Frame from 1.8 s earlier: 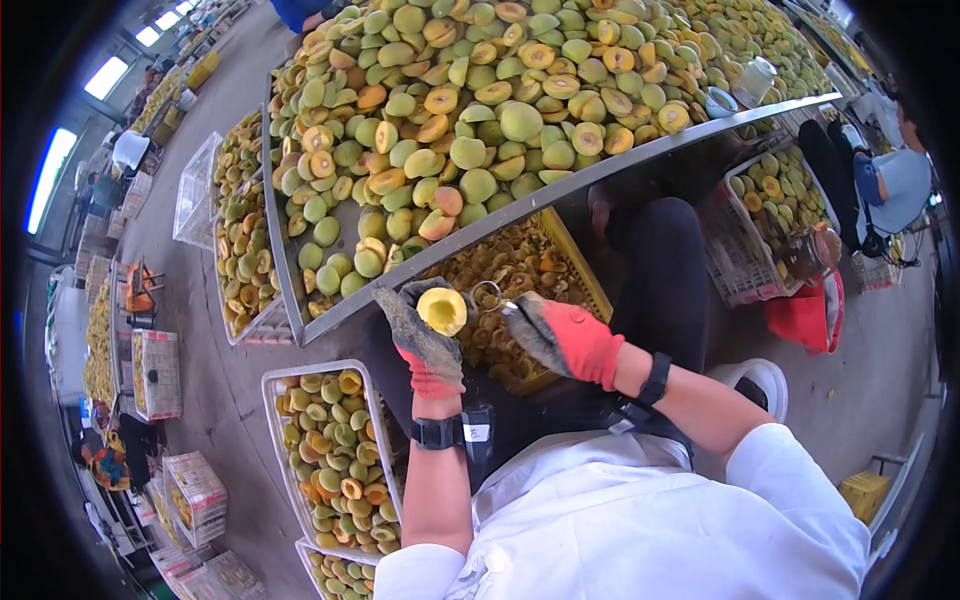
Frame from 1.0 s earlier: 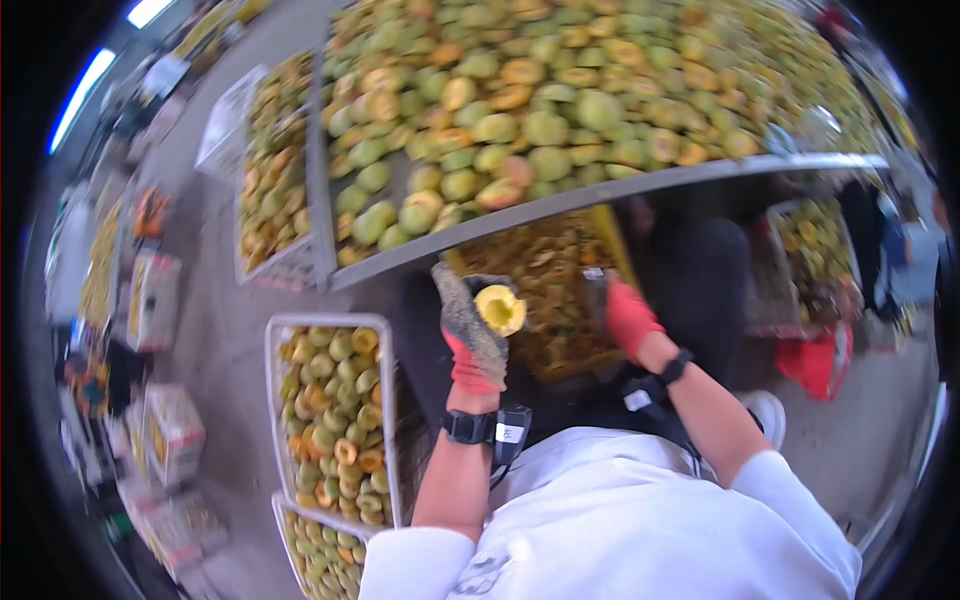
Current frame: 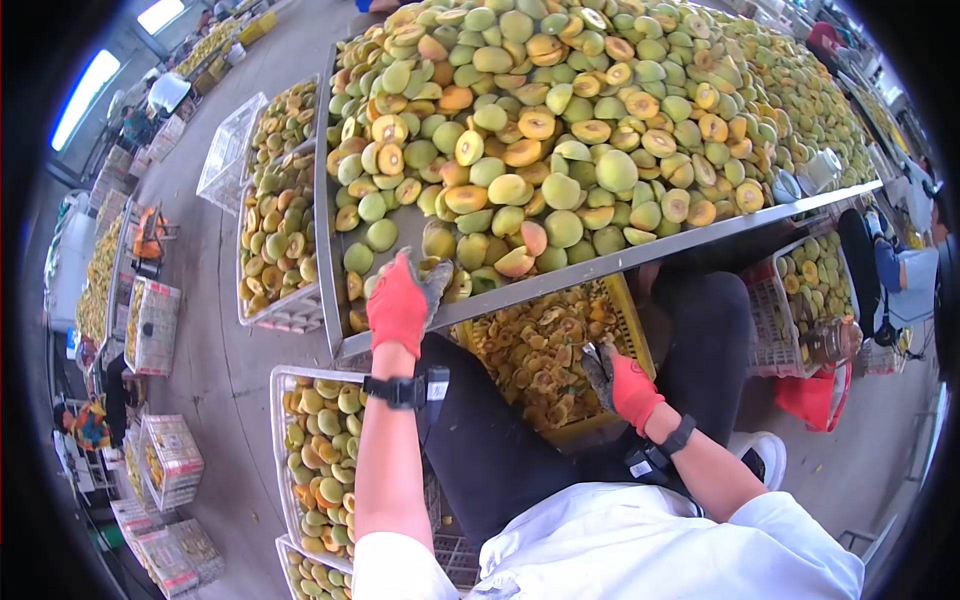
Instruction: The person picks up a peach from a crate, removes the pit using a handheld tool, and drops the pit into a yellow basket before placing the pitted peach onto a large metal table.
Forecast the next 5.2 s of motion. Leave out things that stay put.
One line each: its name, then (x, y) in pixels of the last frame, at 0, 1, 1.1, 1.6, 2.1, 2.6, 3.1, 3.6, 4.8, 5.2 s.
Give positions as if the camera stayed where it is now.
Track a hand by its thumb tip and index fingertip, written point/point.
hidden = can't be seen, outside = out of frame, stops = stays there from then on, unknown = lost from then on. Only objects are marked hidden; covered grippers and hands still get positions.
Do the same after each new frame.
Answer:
metal loop pitting tool: (591, 352) (577, 393) (576, 396) (567, 415) (568, 407) (564, 413) (565, 428) (564, 438) (550, 433) (578, 387)
yellow peach half: (430, 268) (548, 374) (551, 380) (553, 390) (531, 387) (544, 397) (548, 407) (543, 401) (539, 397) (528, 378)
left hand: (419, 274)/(399, 254) (495, 337)/(546, 340) (503, 343)/(549, 348) (491, 363)/(545, 362) (472, 368)/(525, 356) (480, 376)/(539, 370) (480, 406)/(543, 373) (491, 391)/(542, 375) (477, 370)/(543, 371) (506, 362)/(507, 343)
right hand: (610, 345)/(593, 347) (582, 422)/(580, 410) (580, 429)/(577, 415) (574, 442)/(568, 430) (579, 424)/(569, 421) (581, 408)/(569, 441) (565, 460)/(566, 455) (564, 465)/(559, 459) (559, 465)/(541, 457) (587, 399)/(573, 402)

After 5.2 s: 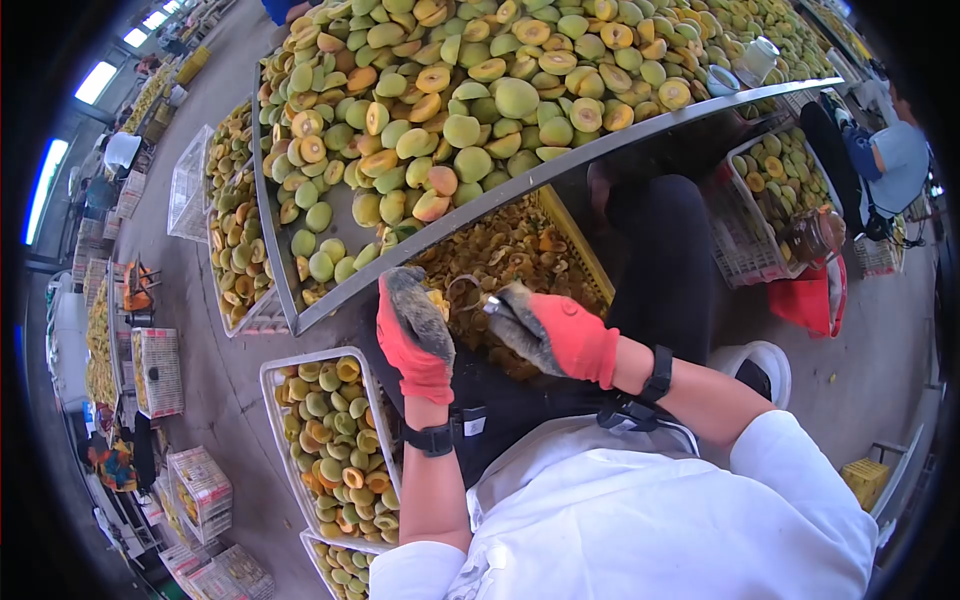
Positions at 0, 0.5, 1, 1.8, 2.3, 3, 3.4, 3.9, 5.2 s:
metal loop pitting tool: (494, 306) (492, 308) (537, 294) (541, 281) (538, 284) (505, 278) (476, 329) (480, 360) (488, 345)
yellow peach half: (437, 304) (442, 317) (452, 337) hidden hidden hidden hidden hidden hidden
yellow peach half: hidden hidden hidden hidden hidden (397, 279) (436, 311) (440, 330) (459, 310)
left hand: (401, 290)/(416, 277) (375, 294)/(428, 282) (373, 301)/(444, 294) (294, 393)/(289, 380) (360, 212)/(349, 191) (340, 257)/(406, 246) (365, 304)/(436, 284) (368, 312)/(444, 299) (404, 271)/(466, 281)
right hand: (503, 316)/(494, 323) (512, 295)/(494, 315) (539, 293)/(530, 311) (557, 273)/(540, 284) (554, 270)/(537, 277) (514, 307)/(513, 303) (493, 352)/(488, 347) (483, 387)/(476, 381) (492, 370)/(483, 370)

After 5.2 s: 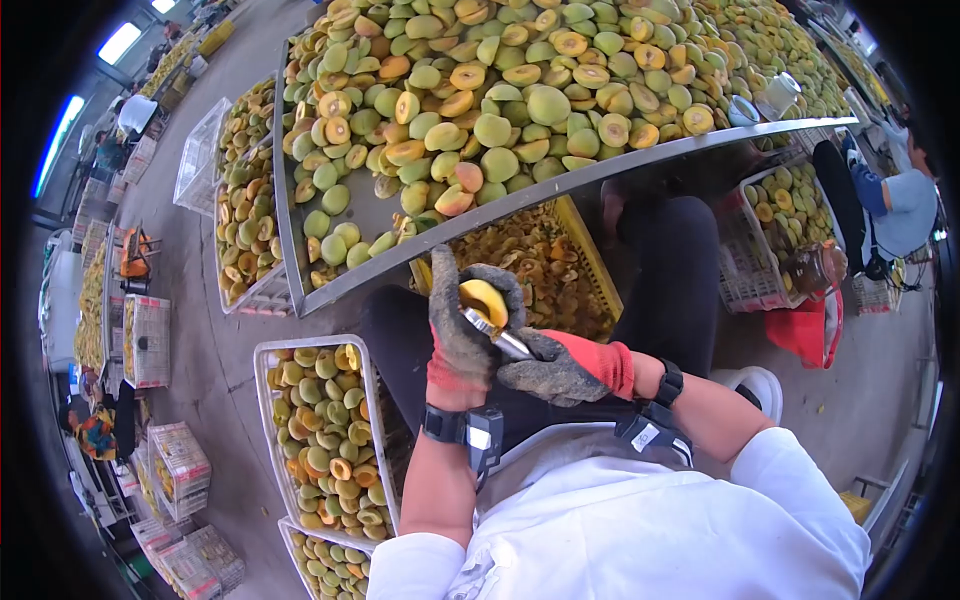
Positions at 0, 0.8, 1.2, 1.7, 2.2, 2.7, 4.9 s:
metal loop pitting tool: (507, 342) (550, 282) (543, 277) (557, 269) (504, 294) (503, 332) (536, 297)
orange-fleshed peach half: hidden hidden hidden (395, 160) (446, 281) (474, 314) (463, 303)
left hand: (429, 259)/(492, 276) (320, 390)/(311, 379) (376, 168)/(366, 159) (401, 166)/(378, 150) (382, 257)/(443, 239) (395, 294)/(476, 281) (394, 279)/(456, 274)
right hand: (509, 367)/(500, 367) (548, 304)/(553, 303) (550, 284)/(545, 295) (565, 276)/(556, 288) (515, 326)/(513, 317) (536, 365)/(532, 343) (563, 298)/(547, 313)

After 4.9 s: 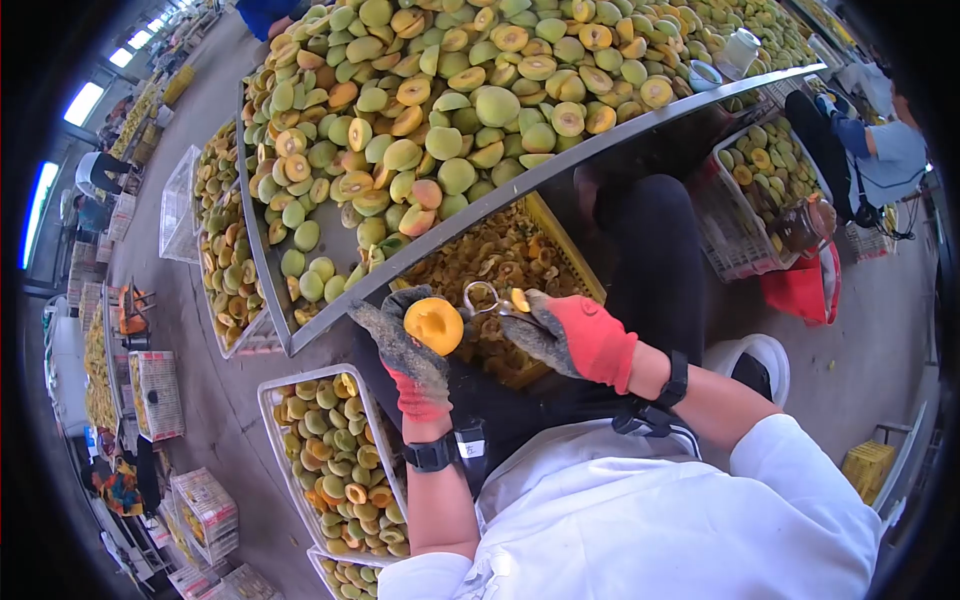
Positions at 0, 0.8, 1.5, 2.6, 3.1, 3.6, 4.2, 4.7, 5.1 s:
metal loop pitting tool: (504, 307) (531, 290) (535, 234) (461, 310) (474, 350) (468, 371) (492, 334) (503, 286) (493, 309)
orange-fleshed peach half: hidden hidden hidden (411, 301) (433, 334) (432, 341) (396, 298) (445, 313) (457, 319)
left hand: (360, 314)/(422, 298) (350, 325)/(414, 312) (255, 372)/(255, 359) (347, 281)/(415, 272) (362, 321)/(439, 307) (375, 313)/(442, 309) (362, 299)/(389, 277) (445, 318)/(442, 294) (457, 325)/(455, 304)
right hand: (531, 305)/(518, 321) (548, 282)/(530, 304) (542, 246)/(529, 247) (481, 335)/(471, 323) (501, 381)/(501, 365) (479, 408)/(473, 402) (493, 361)/(496, 350) (505, 312)/(502, 300) (524, 336)/(515, 317)

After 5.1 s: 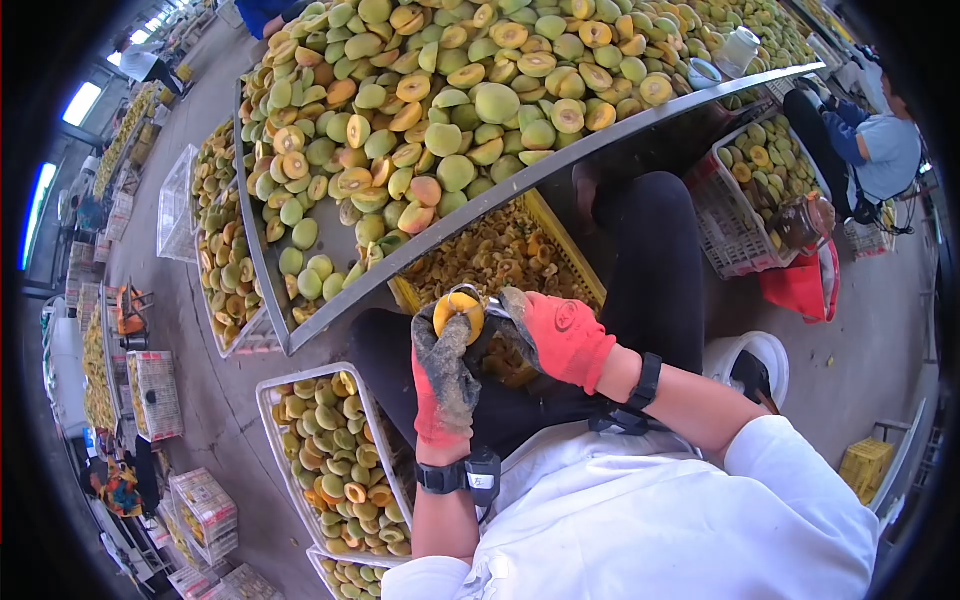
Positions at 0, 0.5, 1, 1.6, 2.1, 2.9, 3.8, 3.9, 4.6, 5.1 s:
metal loop pitting tool: (494, 306) (509, 280) (550, 266) (522, 283) (515, 279) (480, 286) (453, 374) (453, 374) (468, 373) (479, 372)
orange-fleshed peach half: (458, 316) (469, 311) (314, 426) hidden hidden hidden hidden hidden hidden hidden
yellow peach half: hidden hidden hidden hidden hidden (344, 288) (404, 355) (405, 357) (415, 344) (428, 345)
left hand: (458, 322)/(456, 301) (472, 309)/(467, 298) (319, 418)/(305, 418) (354, 458)/(343, 446) (333, 202)/(321, 185) (327, 273)/(347, 254) (352, 381)/(397, 322) (353, 375)/(400, 321) (394, 338)/(416, 327) (393, 333)/(434, 329)
right hand: (525, 333)/(516, 315) (534, 305)/(531, 292) (563, 262)/(549, 271) (538, 270)/(524, 281) (530, 267)/(512, 278) (492, 312)/(487, 302) (461, 400)/(464, 401) (463, 403)/(468, 402) (471, 403)/(466, 393) (487, 404)/(471, 379)

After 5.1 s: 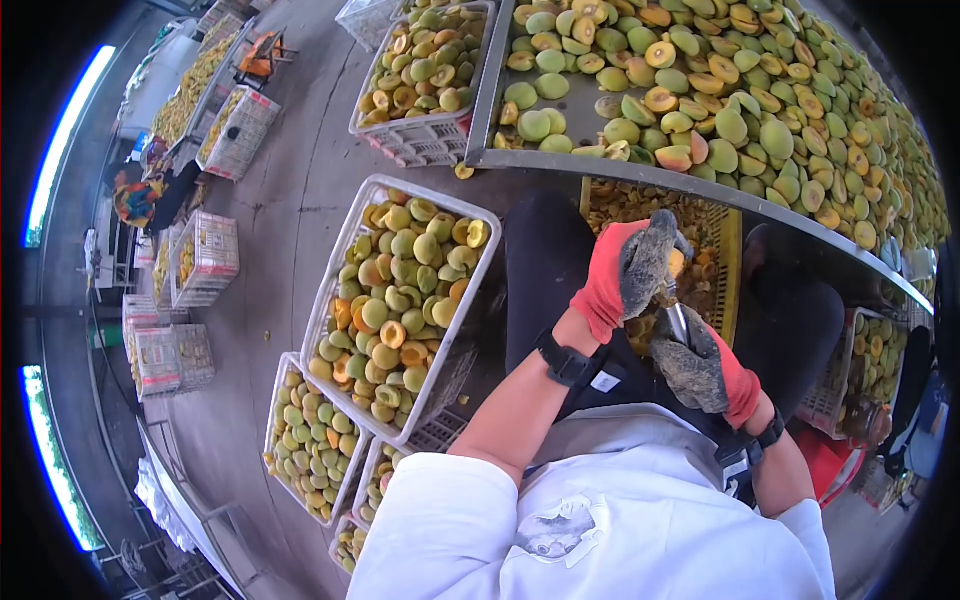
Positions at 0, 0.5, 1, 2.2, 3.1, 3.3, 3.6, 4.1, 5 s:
metal loop pitting tool: (677, 318) (667, 315) (675, 310) (713, 293) (691, 276) (716, 281) (721, 286) (712, 288) (745, 241)
yellow peach half: (674, 262) (658, 268) (664, 267) (671, 230) (672, 265) (665, 258) (447, 277) hidden hidden
left hand: (664, 228)/(678, 254) (626, 214)/(675, 251) (619, 202)/(684, 245) (642, 181)/(676, 209) (646, 212)/(671, 244) (634, 201)/(668, 233) (438, 266)/(434, 256) (430, 340)/(428, 328) (581, 101)/(577, 96)
right hand: (666, 348)/(658, 317) (676, 343)/(650, 330) (685, 331)/(662, 339) (723, 308)/(706, 306) (705, 309)/(705, 294) (723, 288)/(711, 300) (733, 286)/(711, 291) (727, 288)/(706, 292) (760, 254)/(742, 242)

